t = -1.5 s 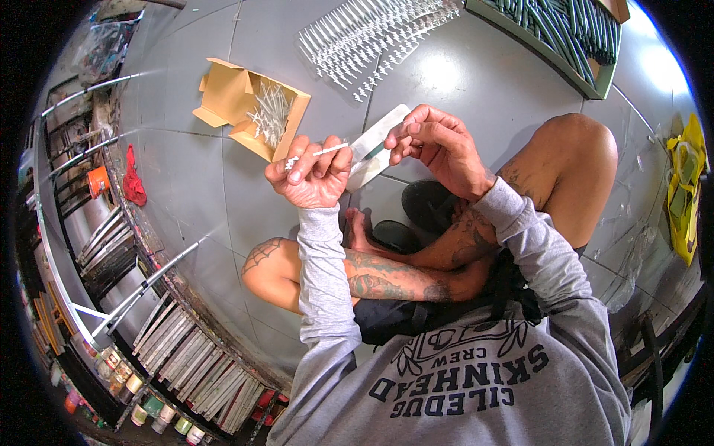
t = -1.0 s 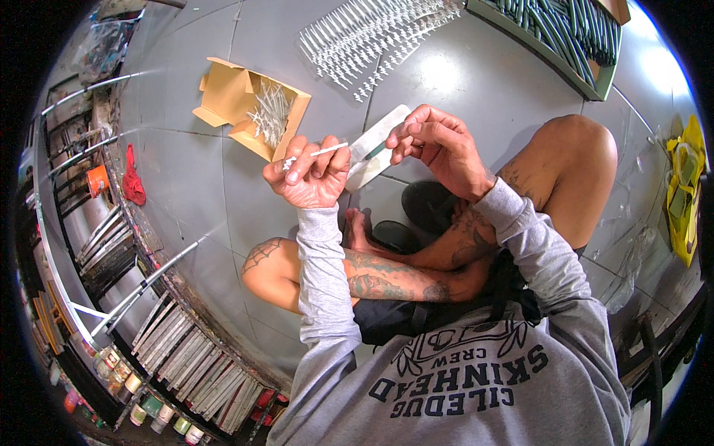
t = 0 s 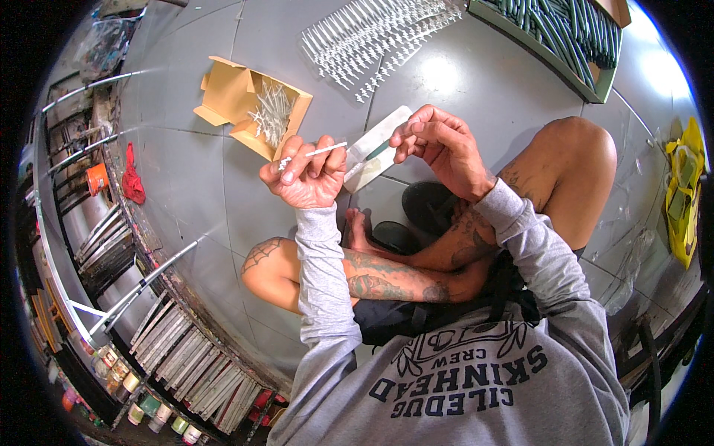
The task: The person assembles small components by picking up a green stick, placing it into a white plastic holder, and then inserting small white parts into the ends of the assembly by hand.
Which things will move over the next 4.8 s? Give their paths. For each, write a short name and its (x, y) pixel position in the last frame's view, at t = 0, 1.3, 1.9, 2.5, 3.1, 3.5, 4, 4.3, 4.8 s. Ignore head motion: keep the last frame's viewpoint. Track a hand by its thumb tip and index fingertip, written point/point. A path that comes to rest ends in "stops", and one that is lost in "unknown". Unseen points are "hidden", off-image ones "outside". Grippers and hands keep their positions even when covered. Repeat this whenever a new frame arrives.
clear sticker strip with white lettering: (312, 154) (305, 155) (302, 156) (298, 160) (286, 247) (314, 352) (342, 361) (362, 370) (449, 381)
left hand: (273, 166)/(281, 168) (262, 172)/(270, 170) (259, 172)/(265, 171) (255, 174)/(264, 170) (232, 258)/(249, 264) (266, 333)/(280, 335) (295, 337)/(303, 342) (316, 338)/(326, 336) (438, 310)/(440, 318)
right hand: (423, 118)/(413, 129) (420, 122)/(413, 129) (421, 123)/(413, 128) (422, 122)/(414, 126) (446, 195)/(448, 162) (396, 353)/(378, 378) (422, 370)/(392, 397) (431, 393)/(396, 417) outside

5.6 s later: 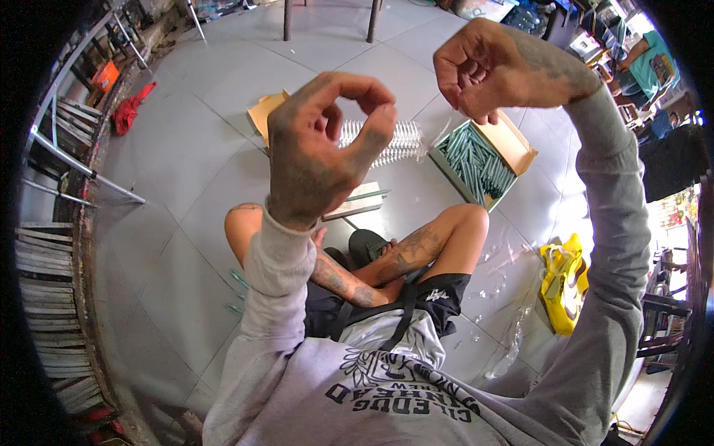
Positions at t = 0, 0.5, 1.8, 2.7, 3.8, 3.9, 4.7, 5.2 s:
clear sticker strip with white lettering: (430, 125) (422, 101) (362, 66) (302, 81) (374, 204) stops
left hand: (388, 120)/(379, 114) (412, 112)/(404, 100) (347, 21)/(348, 35) (277, 35)/(264, 59) (355, 199)/(353, 204) (362, 206)/(357, 210) (355, 209)/(348, 213) (356, 206)/(348, 209)
right hand: (463, 112)/(468, 113) (439, 113)/(457, 114) (440, 98)/(429, 103) (342, 139)/(330, 127) (404, 187)/(404, 186) (403, 190)/(403, 190) (388, 194)/(391, 193) (387, 192)/(390, 193)

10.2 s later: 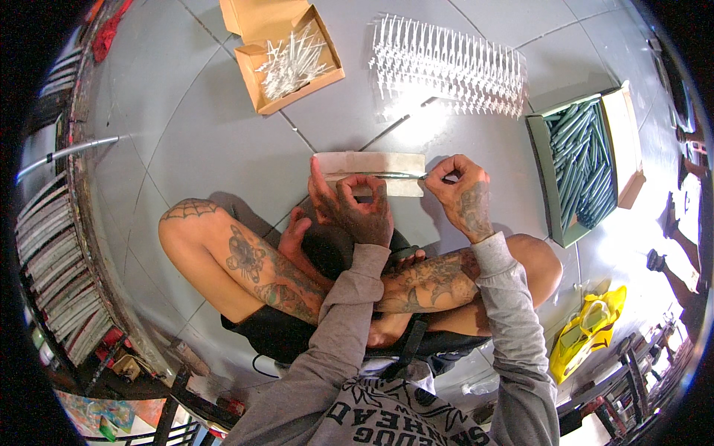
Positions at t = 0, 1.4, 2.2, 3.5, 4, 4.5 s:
green pen: (397, 175) (397, 175) (397, 175) (413, 176) (421, 204) (437, 264)
clear sticker strip with white lettering: (400, 175) (401, 177) (406, 176) (412, 173) (426, 190) (443, 228)
left hand: (379, 176)/(365, 186) (378, 174)/(357, 180) (384, 170)/(362, 178) (361, 175)/(337, 154) (447, 253)/(439, 231) (448, 304)/(454, 274)
right hand: (430, 176)/(439, 176) (431, 176)/(440, 177) (397, 172)/(429, 163) (449, 180)/(449, 179) (451, 249)/(442, 237) (455, 308)/(444, 291)

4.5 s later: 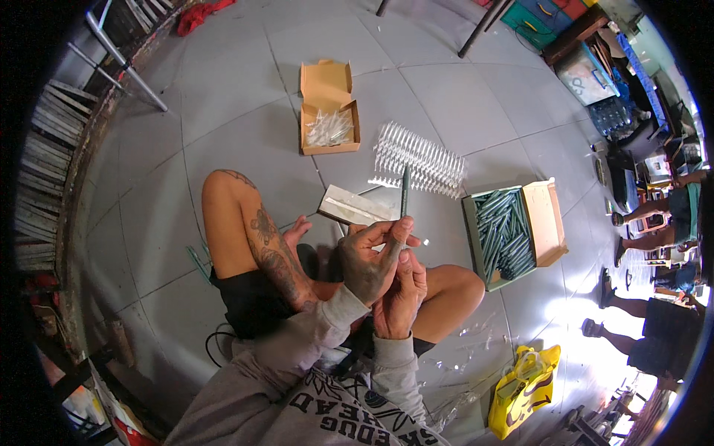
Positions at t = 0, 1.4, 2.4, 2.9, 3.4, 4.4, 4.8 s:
green pen: (405, 201) (433, 280) (360, 323) (335, 325) (332, 332) (351, 281) (349, 304)
clear sticker strip with white lettering: (406, 201) (434, 281) (362, 318) (346, 323) (332, 328) (353, 290) (344, 290)
left hand: (408, 227)/(409, 229) (378, 315)/(366, 243) (333, 330)/(341, 223) (341, 331)/(368, 225) (316, 318)/(360, 243) (356, 265)/(363, 279) (354, 261)/(374, 256)
right hand: (408, 261)/(402, 251) (397, 301)/(387, 282) (399, 328)/(395, 314) (346, 330)/(354, 315) (361, 350)/(332, 323) (340, 329)/(344, 289) (348, 308)/(339, 288)

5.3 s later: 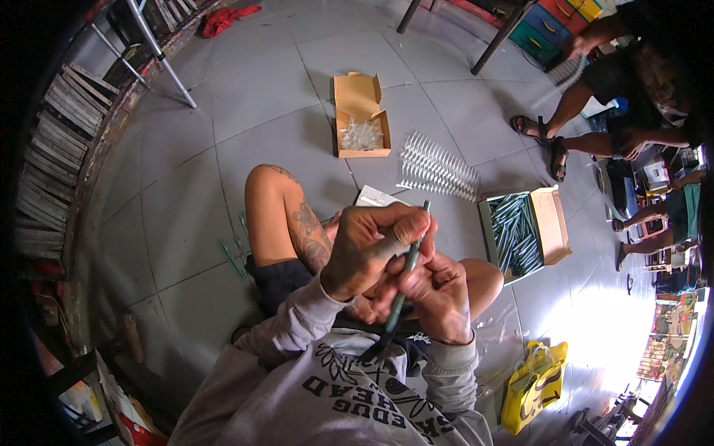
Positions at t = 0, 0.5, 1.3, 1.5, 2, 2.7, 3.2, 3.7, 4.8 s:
green pen: (409, 268) (389, 263) (383, 242) (395, 238) (389, 250) (402, 257) (407, 261) (406, 262) (416, 264)
clear sticker strip with white lettering: (401, 260) (391, 260) (388, 250) (388, 248) (386, 241) hidden hidden hidden hidden
left hand: (421, 220)/(429, 234) (396, 223)/(412, 229) (397, 212)/(396, 236) (413, 234)/(417, 222) (397, 260)/(394, 247) (404, 273)/(391, 268) (415, 284)/(395, 278) (401, 274)/(389, 273) (415, 279)/(408, 282)
right hand: (412, 269)/(390, 267) (383, 285)/(374, 266) (370, 278)/(381, 261) (381, 275)/(391, 257) (435, 271)/(451, 254) (410, 267)/(426, 256) (414, 271)/(429, 261) (418, 267)/(430, 255) (418, 275)/(432, 259)

